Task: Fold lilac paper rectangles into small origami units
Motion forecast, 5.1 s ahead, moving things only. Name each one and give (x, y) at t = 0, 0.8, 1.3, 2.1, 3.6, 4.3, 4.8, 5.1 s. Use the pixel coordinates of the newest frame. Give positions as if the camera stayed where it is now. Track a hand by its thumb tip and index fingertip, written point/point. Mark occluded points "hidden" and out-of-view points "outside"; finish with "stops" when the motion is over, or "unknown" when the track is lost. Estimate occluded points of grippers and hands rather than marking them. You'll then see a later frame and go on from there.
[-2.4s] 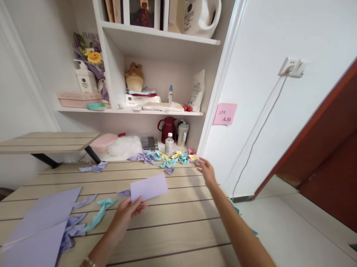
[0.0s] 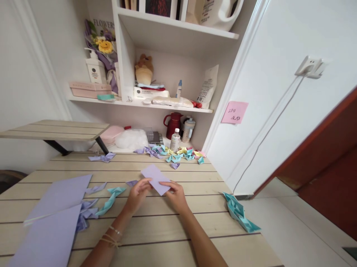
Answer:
left hand: (152, 187)/(151, 179) (155, 189)/(153, 189) (156, 187)/(152, 185) (156, 187)/(152, 184) (157, 189)/(152, 179) (155, 191)/(154, 189) (152, 187)/(147, 184) (151, 184)/(140, 180)
right hand: (164, 191)/(160, 184) (165, 186)/(165, 185) (166, 184)/(172, 178) (166, 184)/(171, 177) (163, 186)/(162, 187) (164, 187)/(163, 189) (161, 187)/(160, 187) (161, 186)/(160, 186)

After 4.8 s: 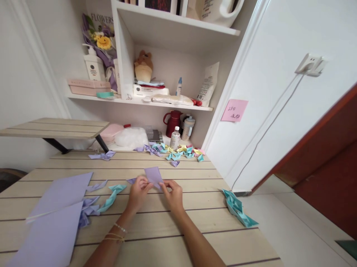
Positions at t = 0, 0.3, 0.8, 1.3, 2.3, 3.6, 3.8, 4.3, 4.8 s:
small lilac paper rectangle: (154, 177) (155, 176) (158, 174) (155, 174) (156, 177) (160, 181) (154, 177) (150, 175) (147, 173)
large lilac paper sheet: (50, 236) (50, 236) (50, 236) (50, 236) (50, 236) (50, 236) (60, 232) (85, 221) (85, 221)
bunch of lilac and teal origami units: (97, 203) (97, 203) (97, 203) (97, 203) (97, 203) (89, 202) (106, 195) (184, 207) (268, 220)
left hand: (153, 184)/(148, 182) (151, 182)/(141, 178) (159, 187)/(156, 187) (156, 185)/(156, 186) (157, 185)/(156, 186) (159, 190)/(160, 191) (155, 188)/(155, 189) (151, 184)/(151, 186) (153, 183)/(153, 181)
right hand: (162, 184)/(161, 185) (162, 183)/(161, 183) (163, 182)/(161, 182) (158, 188)/(160, 185) (224, 193)/(223, 188) (66, 233)/(65, 205) (86, 208)/(85, 196) unknown

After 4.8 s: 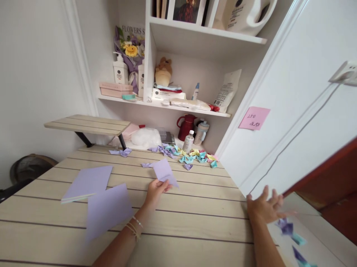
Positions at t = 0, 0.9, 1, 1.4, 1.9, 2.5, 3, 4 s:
small lilac paper rectangle: (164, 171) (169, 174) (170, 175) (168, 174) (172, 179) (175, 177) (177, 179) (172, 179)
left hand: (170, 182)/(168, 180) (165, 180)/(167, 179) (164, 181)/(166, 176) (161, 182)/(164, 175) (168, 185)/(167, 178) (172, 186)/(171, 185) (172, 185)/(171, 181) (175, 189)/(173, 185)
right hand: (253, 192)/(269, 186) (177, 185)/(184, 169) (176, 190)/(179, 171) (174, 193)/(179, 171) (179, 187)/(175, 182) (178, 183)/(177, 186) (179, 181)/(182, 185) (176, 184)/(184, 172)

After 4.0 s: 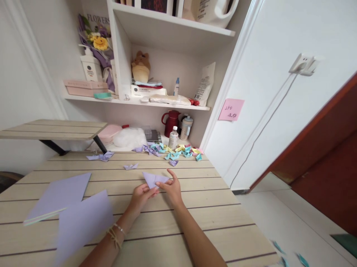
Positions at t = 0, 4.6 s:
left hand: (157, 190)/(156, 186) (152, 190)/(151, 192)
right hand: (158, 184)/(167, 171) (194, 153)/(198, 152)

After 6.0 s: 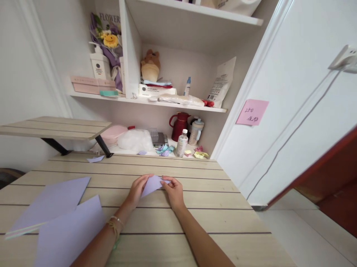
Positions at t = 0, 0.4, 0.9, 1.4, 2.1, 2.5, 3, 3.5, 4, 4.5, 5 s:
small lilac paper rectangle: (152, 185) (155, 183) (158, 182) (160, 181) (165, 178) (164, 178) (164, 178) (164, 178) (164, 177) (163, 179) (163, 181)
left hand: (150, 179)/(152, 176) (153, 181)/(152, 177) (155, 182)/(154, 177) (156, 184)/(157, 178) (160, 187)/(160, 179) (158, 185)/(159, 177) (160, 188)/(159, 177) (159, 186)/(159, 177) (159, 185)/(159, 177) (159, 185)/(159, 177) (163, 192)/(163, 176)
right hand: (162, 182)/(163, 179) (162, 187)/(162, 178) (166, 182)/(166, 176) (165, 182)/(165, 178) (166, 181)/(171, 171) (166, 181)/(170, 170) (167, 180)/(169, 170) (166, 180)/(169, 170) (167, 180)/(168, 169) (166, 180)/(168, 170) (165, 184)/(163, 175)

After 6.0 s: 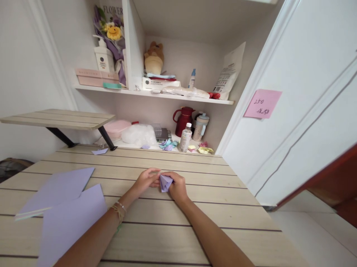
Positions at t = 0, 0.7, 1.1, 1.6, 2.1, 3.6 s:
small lilac paper rectangle: (165, 182) (165, 184) (163, 178) (165, 177) (164, 177) (162, 173)
left hand: (160, 175)/(160, 173) (160, 176)/(160, 177) (157, 173)/(157, 172) (161, 179)/(161, 172) (162, 181)/(159, 171) (159, 177)/(155, 178)
right hand: (169, 181)/(161, 175) (167, 180)/(162, 176) (167, 177)/(169, 164) (171, 177)/(166, 169) (171, 171)/(169, 163) (166, 175)/(167, 170)

